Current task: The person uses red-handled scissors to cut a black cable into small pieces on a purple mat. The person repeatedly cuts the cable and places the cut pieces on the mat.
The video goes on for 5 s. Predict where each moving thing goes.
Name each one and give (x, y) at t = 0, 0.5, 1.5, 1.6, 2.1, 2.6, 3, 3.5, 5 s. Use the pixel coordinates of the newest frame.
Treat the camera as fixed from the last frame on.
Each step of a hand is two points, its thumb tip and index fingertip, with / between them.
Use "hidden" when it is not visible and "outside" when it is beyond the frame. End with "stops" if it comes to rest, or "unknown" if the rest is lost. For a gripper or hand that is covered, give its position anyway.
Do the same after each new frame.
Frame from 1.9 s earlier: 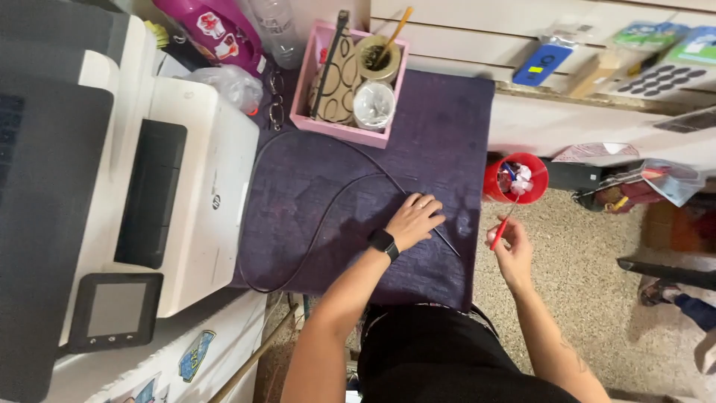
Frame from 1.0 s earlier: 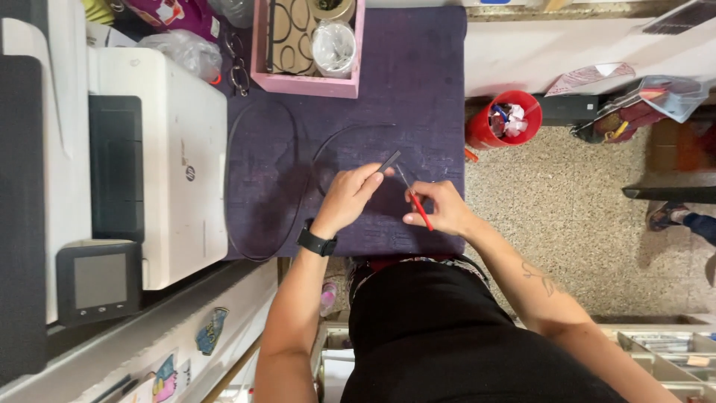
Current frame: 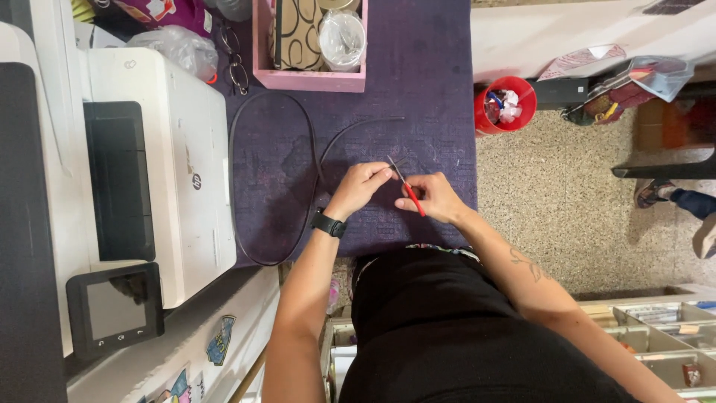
red-handled scissors: (408, 188) (399, 186) (404, 153) (403, 155) (402, 157) (411, 149) (422, 123) (440, 116) (406, 156)
black cable: (272, 92) (267, 88) (258, 85) (257, 84) (258, 83) (273, 87) (259, 65) (262, 96) (259, 92)
left hand: (392, 171)/(395, 180) (385, 171)/(389, 175) (392, 135)/(396, 141) (390, 137)/(394, 144) (389, 139)/(395, 145) (397, 136)/(400, 145) (401, 135)/(402, 142) (404, 122)/(408, 134) (392, 134)/(392, 147)
right hand: (396, 205)/(407, 198) (394, 200)/(401, 199) (396, 165)/(403, 168) (395, 167)/(402, 170) (397, 166)/(401, 168) (396, 159)/(400, 163) (397, 131)/(407, 117) (413, 128)/(422, 117) (393, 168)/(407, 171)

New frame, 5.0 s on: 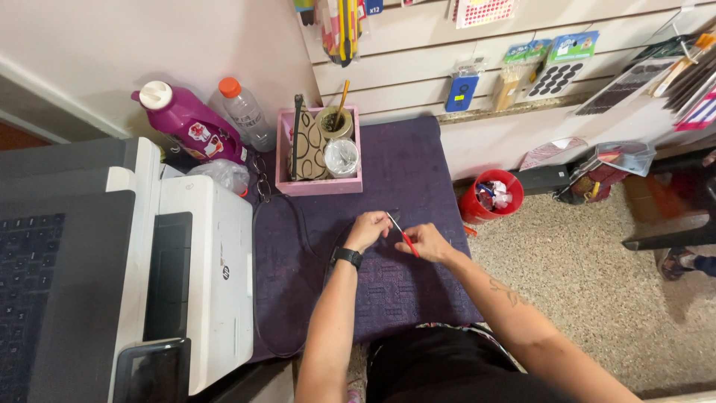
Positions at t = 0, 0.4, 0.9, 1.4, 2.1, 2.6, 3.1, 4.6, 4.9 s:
red-handled scissors: (405, 236) (403, 242) (403, 242) (415, 215) (413, 204) (413, 203) (411, 204) (403, 239) (402, 239)
left hand: (390, 219)/(392, 230) (389, 226)/(390, 234) (389, 226)/(392, 231) (390, 218)/(399, 213) (393, 194)/(399, 181) (395, 186)/(401, 185) (394, 187)/(399, 184) (391, 227)/(393, 227) (389, 227)/(392, 228)
right hand: (395, 248)/(407, 249) (393, 253)/(403, 255) (391, 252)/(403, 256) (400, 225)/(405, 226) (399, 220)/(407, 216) (400, 219)/(408, 214) (398, 221)/(410, 217) (392, 250)/(402, 254) (392, 250)/(402, 254)

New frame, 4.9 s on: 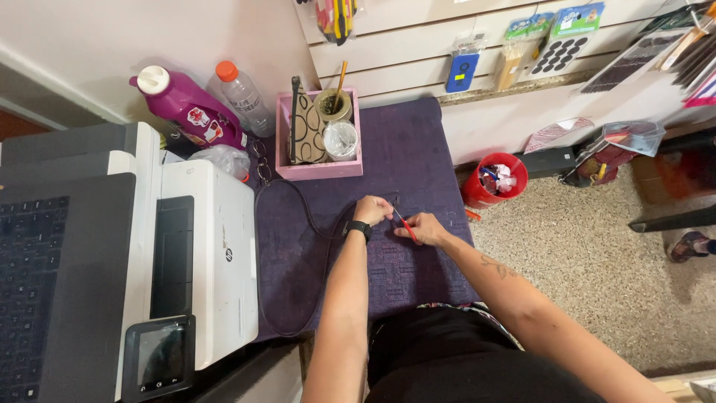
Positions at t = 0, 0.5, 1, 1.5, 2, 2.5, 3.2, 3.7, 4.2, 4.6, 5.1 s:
red-handled scissors: (405, 223) (411, 214) (430, 170) (438, 140) (413, 177) (410, 179) (407, 179) (406, 179) (407, 180) (403, 211) (403, 216)
left hand: (392, 211)/(394, 212) (396, 204)/(397, 203) (396, 173)/(402, 154) (394, 161)/(400, 167) (389, 159)/(395, 159) (388, 164)/(392, 162) (387, 165)/(392, 164) (385, 164)/(391, 163) (387, 166)/(392, 165) (385, 194)/(388, 196) (387, 201)/(391, 204)
right hand: (395, 234)/(405, 238) (398, 225)/(408, 231) (406, 180)/(413, 170) (408, 152)/(417, 141) (397, 198)/(407, 191) (393, 197)/(404, 194) (390, 196)/(402, 196) (390, 197)/(400, 193) (392, 194)/(404, 195) (390, 220)/(403, 228) (391, 224)/(403, 231)

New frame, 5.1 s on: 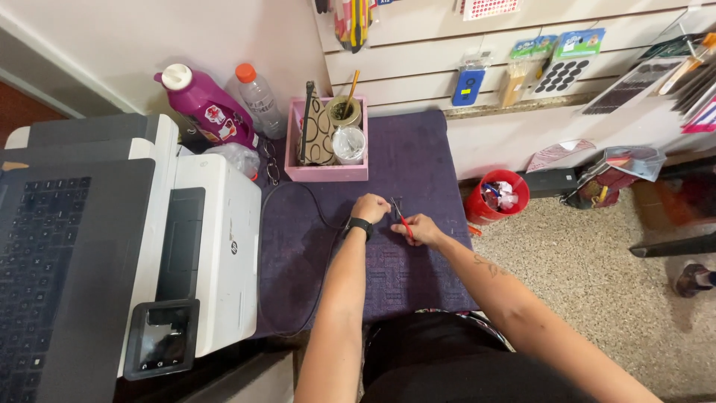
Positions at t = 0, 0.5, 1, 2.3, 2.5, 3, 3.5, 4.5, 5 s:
red-handled scissors: (403, 221) (413, 205) (407, 183) (410, 224) (410, 228) (405, 230) (420, 183) (411, 180) (409, 180)
left hand: (388, 205)/(392, 209) (385, 180)/(389, 189) (388, 165)/(397, 165) (399, 212)/(402, 218) (399, 216)/(402, 223) (391, 218)/(398, 222) (397, 193)/(403, 180) (395, 161)/(385, 178) (394, 163)/(388, 178)
right hand: (390, 227)/(402, 235) (399, 216)/(406, 220) (391, 201)/(402, 197) (395, 232)/(411, 241) (396, 236)/(411, 244) (391, 239)/(407, 246) (399, 195)/(404, 182) (395, 199)/(405, 194) (393, 196)/(406, 196)

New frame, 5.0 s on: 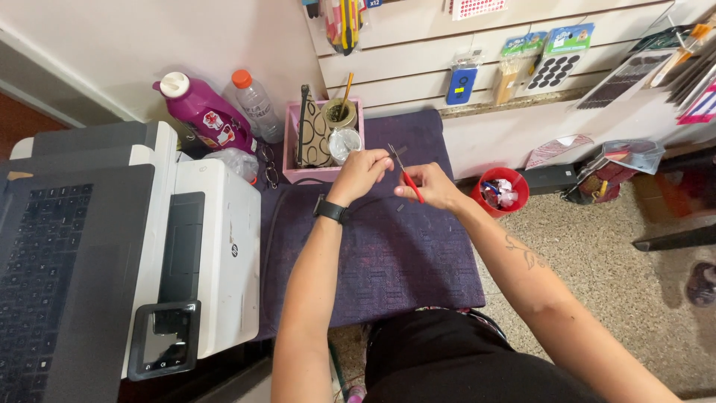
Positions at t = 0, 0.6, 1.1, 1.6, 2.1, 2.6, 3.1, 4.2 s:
red-handled scissors: (406, 176) (409, 206) (413, 229) (417, 215) (415, 206) (404, 186) (412, 182) (441, 189)
left hand: (390, 159)/(384, 175) (394, 189)/(395, 200) (398, 213)/(401, 219) (386, 198)/(395, 195) (380, 181)/(386, 179) (386, 169)/(390, 165) (402, 171)/(401, 153) (400, 171)/(406, 164)
right hand: (391, 192)/(403, 192) (396, 216)/(409, 223) (399, 236)/(412, 243) (403, 216)/(403, 221) (397, 205)/(406, 220) (389, 202)/(394, 198) (409, 184)/(396, 201) (431, 193)/(425, 205)

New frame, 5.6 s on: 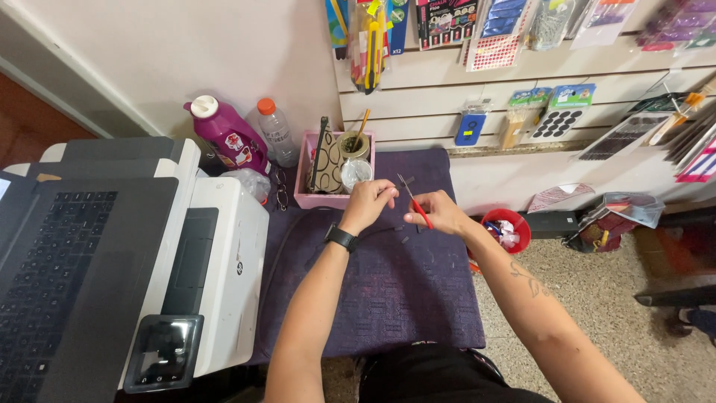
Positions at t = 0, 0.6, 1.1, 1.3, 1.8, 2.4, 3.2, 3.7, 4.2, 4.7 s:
left hand: (394, 188)/(399, 196) (395, 193)/(399, 201) (397, 201)/(400, 209) (396, 201)/(399, 209) (396, 202)/(399, 210) (398, 198)/(401, 206) (397, 199)/(400, 198) (399, 197)/(403, 195) (400, 198)/(404, 197) (401, 204)/(404, 202)
right hand: (401, 220)/(414, 221) (400, 220)/(411, 226) (401, 228)/(414, 236) (400, 229)/(414, 237) (399, 230)/(414, 239) (398, 226)/(404, 234) (397, 227)/(409, 229) (401, 224)/(413, 227) (401, 224)/(414, 227) (401, 227)/(412, 236)

